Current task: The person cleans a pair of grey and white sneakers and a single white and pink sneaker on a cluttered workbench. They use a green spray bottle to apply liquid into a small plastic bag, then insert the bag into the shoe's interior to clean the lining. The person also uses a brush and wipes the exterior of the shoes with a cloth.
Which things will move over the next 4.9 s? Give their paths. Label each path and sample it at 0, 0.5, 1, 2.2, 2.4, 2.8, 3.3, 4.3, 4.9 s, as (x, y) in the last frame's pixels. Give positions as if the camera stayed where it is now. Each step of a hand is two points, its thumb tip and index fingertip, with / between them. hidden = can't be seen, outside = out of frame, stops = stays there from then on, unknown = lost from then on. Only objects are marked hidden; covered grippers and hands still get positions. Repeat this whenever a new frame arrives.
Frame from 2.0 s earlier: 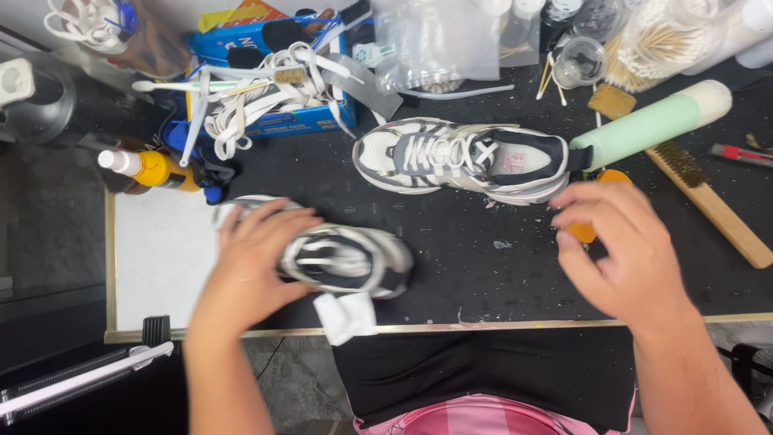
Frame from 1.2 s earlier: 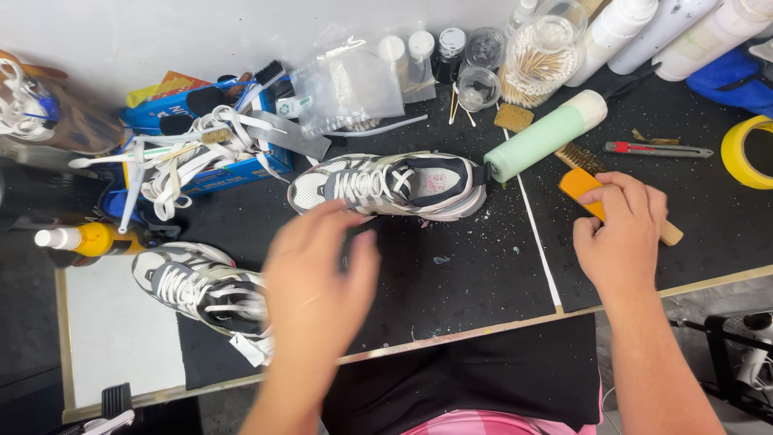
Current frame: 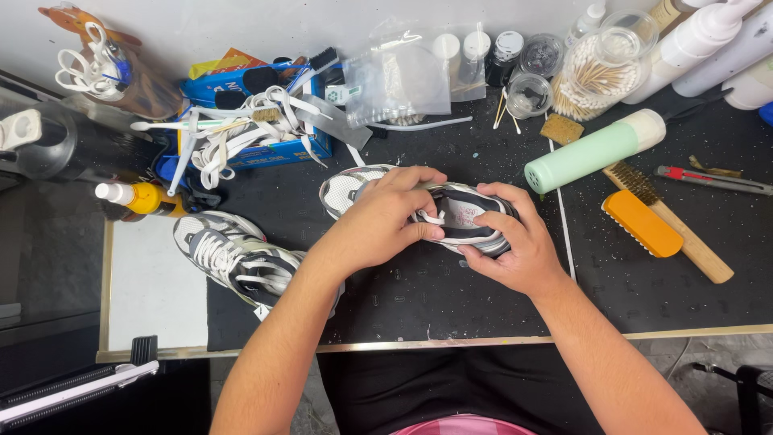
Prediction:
grey and white sneaker with pink insole print: (417, 211) (418, 212) (441, 212) (441, 212) (441, 212) (441, 212) (378, 213) (351, 215) (351, 215)
mint green hand pump with black nozzle: (600, 150) (600, 150) (607, 147) (616, 231) (579, 263) (592, 265) (582, 246) (577, 278) (590, 264)
clear inflatable plastic bag: (396, 80) (396, 80) (406, 75) (436, 112) (481, 171) (513, 210) (506, 259) (526, 274) (547, 254)
left hand: (440, 239)/(430, 219) (293, 137)/(308, 171) (431, 140)/(421, 108) (352, 46)/(344, 66) (447, 158)/(435, 164) (478, 201)/(470, 193) (397, 199)/(417, 188) (495, 262)/(487, 242) (514, 276)/(511, 263)
right hand: (463, 249)/(479, 219) (467, 248)/(482, 217) (573, 139)/(604, 116) (600, 264)/(625, 185) (595, 290)/(566, 222) (598, 282)/(567, 218) (593, 253)/(563, 201) (602, 285)/(559, 231) (631, 257)/(575, 218)

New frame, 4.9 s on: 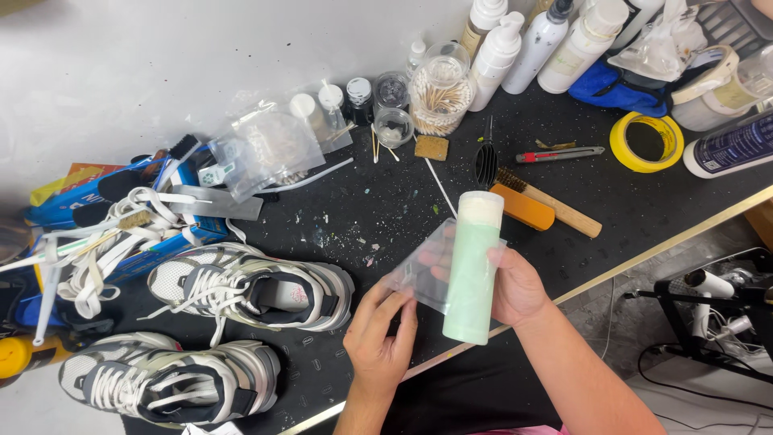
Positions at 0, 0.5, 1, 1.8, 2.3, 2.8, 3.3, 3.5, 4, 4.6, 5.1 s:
mint green hand pump with black nozzle: (473, 263) (481, 282) (465, 360) (454, 343) (454, 346) (459, 347) (473, 364) (471, 377) (462, 378) (479, 384) (477, 382)
clear inflatable plastic bag: (437, 267) (415, 245) (395, 225) (408, 254) (402, 262) (407, 261) (415, 259) (421, 257) (430, 262) (436, 249) (431, 244)
left hand: (412, 301)/(403, 291) (399, 281)/(386, 254) (401, 272)/(401, 249) (393, 282)/(402, 257) (414, 287)/(404, 256) (420, 290)/(412, 264) (398, 264)/(405, 261) (403, 266)/(410, 262) (423, 286)/(426, 280) (453, 298)/(445, 275) (456, 303)/(442, 262)
right hand: (491, 251)/(447, 229) (482, 281)/(466, 219) (451, 329)/(449, 312) (436, 287)/(430, 272) (436, 282)/(430, 271) (436, 284)/(435, 281) (433, 308)/(436, 314) (436, 300)/(432, 320) (439, 302)/(428, 301) (446, 283)/(446, 273) (457, 279)/(450, 277)

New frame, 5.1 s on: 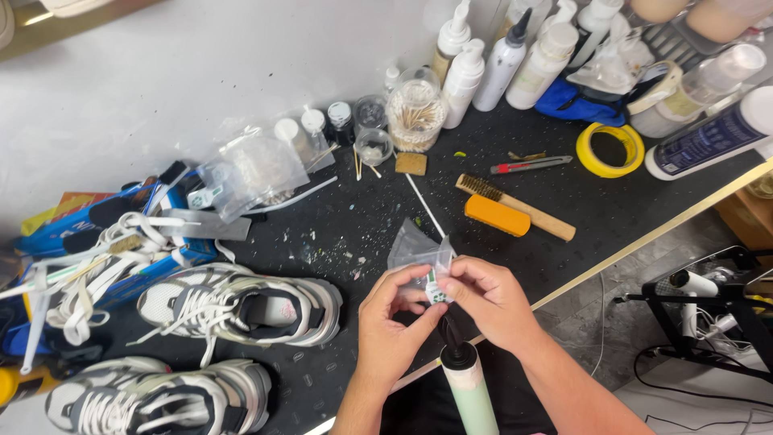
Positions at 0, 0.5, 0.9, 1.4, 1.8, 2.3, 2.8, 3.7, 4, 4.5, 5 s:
mint green hand pump with black nozzle: (467, 387) (466, 385) (466, 381) (464, 383) (465, 390) (475, 381) (471, 383) (421, 371) (415, 355) (411, 322) (403, 362)
clear inflatable plastic bag: (419, 253) (436, 256) (441, 252) (440, 265) (444, 272) (484, 256) (484, 257) (536, 182) (563, 184) (573, 186) (581, 195)
left hand: (444, 308)/(429, 268) (436, 290)/(427, 267) (438, 298)/(426, 268) (433, 290)/(427, 275) (438, 307)/(413, 262) (455, 325)/(422, 282) (486, 386)/(445, 341) (393, 393)/(430, 365) (403, 380)/(405, 343) (420, 355)/(381, 296) (429, 309)/(406, 250)
right hand: (445, 285)/(439, 284) (449, 282)/(441, 280) (441, 280)/(437, 275) (444, 287)/(447, 286) (453, 301)/(449, 296) (451, 296)/(443, 293) (458, 285)/(452, 312) (486, 209)/(471, 224) (447, 229)/(449, 217) (572, 214)/(606, 187) (581, 217)/(626, 190)

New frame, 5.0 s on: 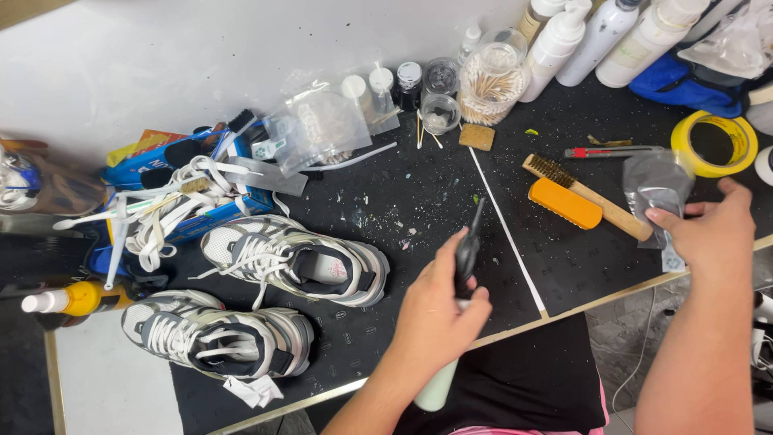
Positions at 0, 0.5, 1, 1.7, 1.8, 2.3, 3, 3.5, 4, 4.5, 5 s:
mint green hand pump with black nozzle: (446, 344) (445, 356) (445, 374) (451, 380) stops
clear inflatable plastic bag: (658, 193) (545, 190) (462, 183) (470, 197) (472, 197) (460, 202) (442, 225) (433, 223) (437, 239) (441, 246) (439, 235)
left hand: (479, 296)/(461, 233) (472, 295)/(461, 308) (441, 295)/(426, 257) (453, 300)/(439, 258) (456, 297)/(446, 263) (457, 294)/(449, 275) (442, 289)/(445, 286) (446, 294)/(445, 288) (440, 282)/(441, 277) (446, 291)/(447, 289) (450, 298)/(448, 298)
right hand: (653, 217)/(715, 192) (541, 191)/(538, 183) (446, 241)/(454, 197) (447, 265)/(451, 210) (451, 265)/(454, 209) (451, 278)/(450, 214) (458, 283)/(453, 243) (468, 281)/(460, 274) (461, 284)/(454, 276) (463, 289)/(460, 285) (471, 292)/(465, 286)

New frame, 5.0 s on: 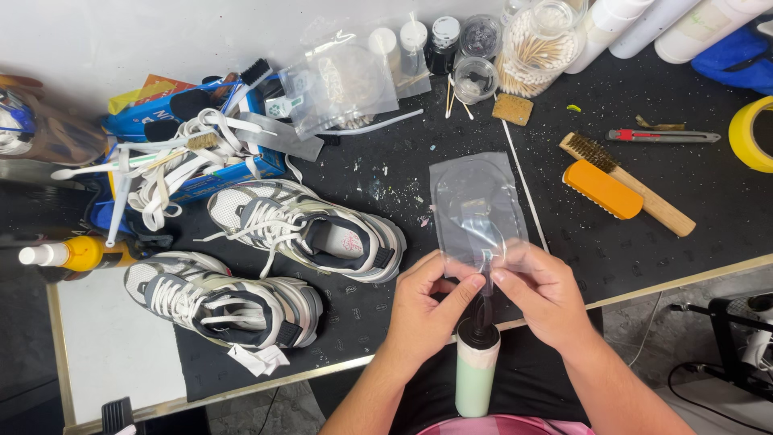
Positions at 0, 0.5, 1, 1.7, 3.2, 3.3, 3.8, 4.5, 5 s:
mint green hand pump with black nozzle: (476, 364) (475, 365) (472, 368) (475, 363) (482, 363) (480, 350) (475, 323) (430, 309) (412, 324)
clear inflatable plastic bag: (477, 213) (482, 209) (482, 219) (490, 202) (507, 207) (552, 162) (584, 127) (591, 161) (539, 173)
left hand: (481, 281)/(478, 280) (476, 268)/(476, 266) (475, 287)/(474, 282) (478, 290)/(470, 266) (481, 353)/(423, 313) (490, 373)/(436, 316) (490, 363)/(466, 302) (432, 345)/(412, 314) (418, 358)/(405, 331)
right hand: (500, 276)/(494, 269) (495, 273)/(492, 268) (490, 286)/(489, 283) (494, 273)/(490, 260) (483, 256)/(479, 295) (512, 223)/(520, 273) (536, 182)/(547, 237) (531, 192)/(530, 244) (484, 212)/(488, 261)

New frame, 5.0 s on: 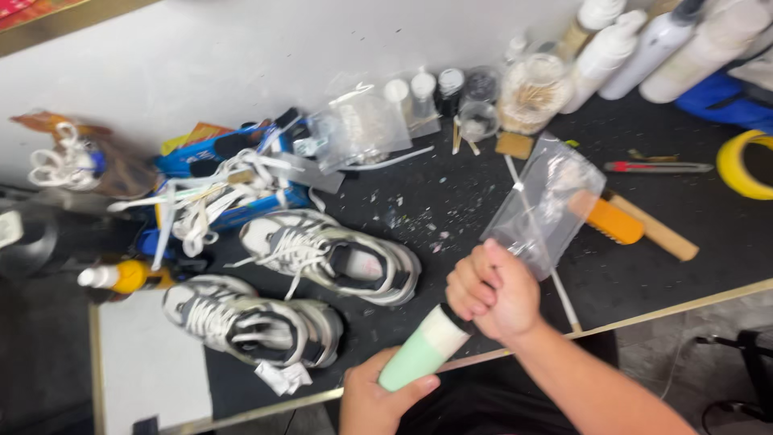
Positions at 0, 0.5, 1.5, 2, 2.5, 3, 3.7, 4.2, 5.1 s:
mint green hand pump with black nozzle: (426, 346) (418, 329) (417, 342) (431, 332) (425, 333) (430, 332) (424, 345) (444, 331) (437, 330)
clear inflatable plastic bag: (543, 203) (529, 201) (630, 155) (610, 156) (545, 191) (558, 199) (671, 154) (573, 207) (605, 168)
left hand: (433, 381)/(420, 354) (419, 365)/(407, 348) (416, 374)/(412, 359) (433, 366)/(428, 354) (425, 368)/(420, 353) (436, 360)/(415, 325) (424, 376)/(412, 321) (449, 363)/(430, 316) (446, 357)/(424, 317)
right hand: (494, 238)/(499, 284) (486, 227)/(491, 267) (591, 170)/(594, 221) (562, 181)/(566, 227) (535, 231)/(503, 202) (573, 198)/(542, 183) (658, 165)/(620, 205) (537, 221)/(516, 246) (568, 196)/(543, 217)

